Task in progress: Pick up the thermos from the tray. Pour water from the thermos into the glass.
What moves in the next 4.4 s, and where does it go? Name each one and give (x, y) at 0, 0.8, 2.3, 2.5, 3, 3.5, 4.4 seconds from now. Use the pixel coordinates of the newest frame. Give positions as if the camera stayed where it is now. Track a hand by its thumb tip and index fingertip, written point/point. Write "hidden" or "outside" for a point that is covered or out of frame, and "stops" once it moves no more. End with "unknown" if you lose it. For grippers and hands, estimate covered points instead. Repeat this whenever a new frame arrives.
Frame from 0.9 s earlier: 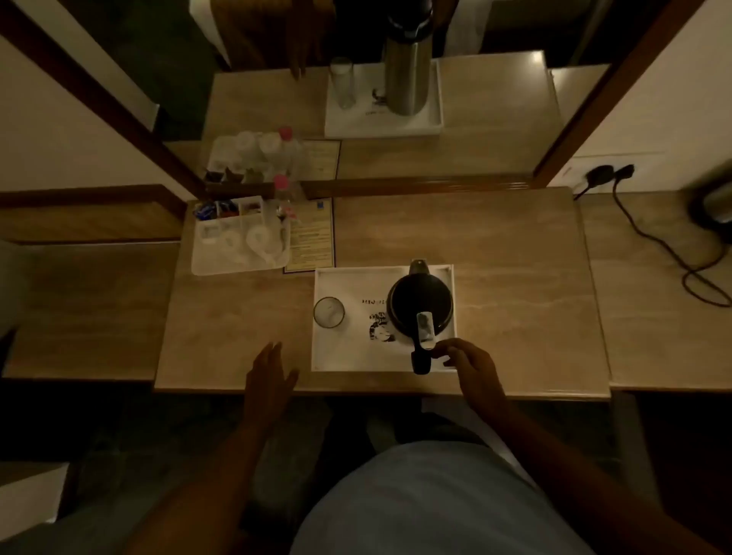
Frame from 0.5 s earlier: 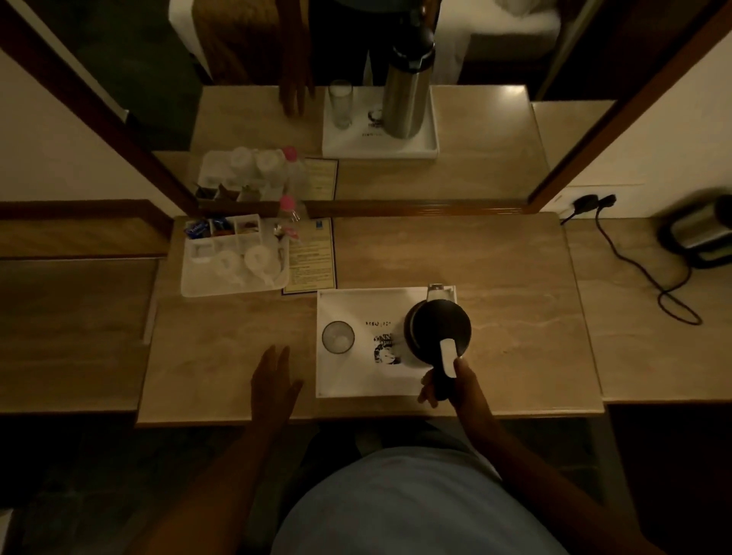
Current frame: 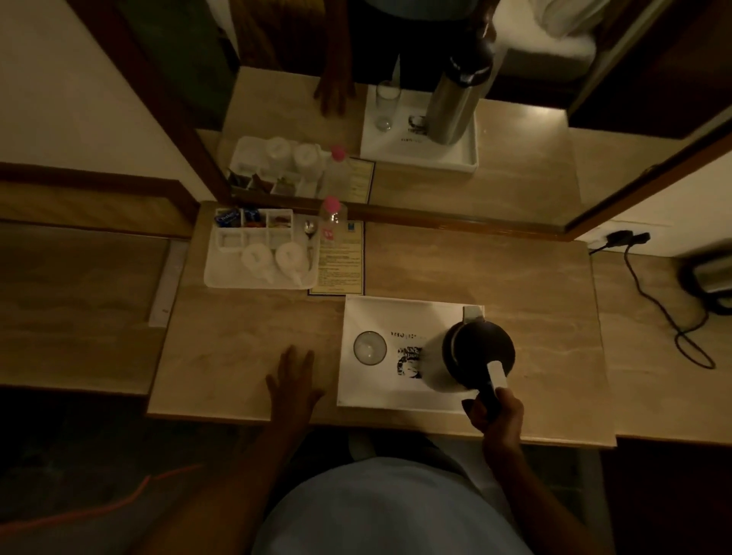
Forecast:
steel thermos with black lid and handle: (467, 357) (422, 377) (438, 376) (438, 376) (438, 378) (444, 373) (445, 370)
right hand: (490, 391)/(484, 405) (449, 364)/(463, 401) (413, 342)/(433, 370) (411, 340)/(431, 370) (399, 344)/(433, 369) (411, 339)/(439, 368) (409, 338)/(441, 366)

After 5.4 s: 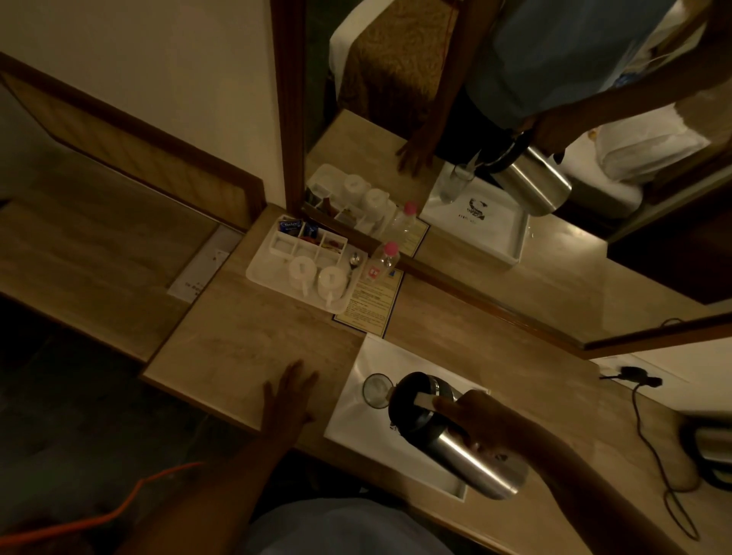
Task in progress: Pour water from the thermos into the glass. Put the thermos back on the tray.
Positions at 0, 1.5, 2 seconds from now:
steel thermos with black lid and handle: (454, 438) (436, 421) (461, 412)
right hand: (431, 396)/(450, 435) (467, 408)/(461, 456) (472, 455)/(481, 449)

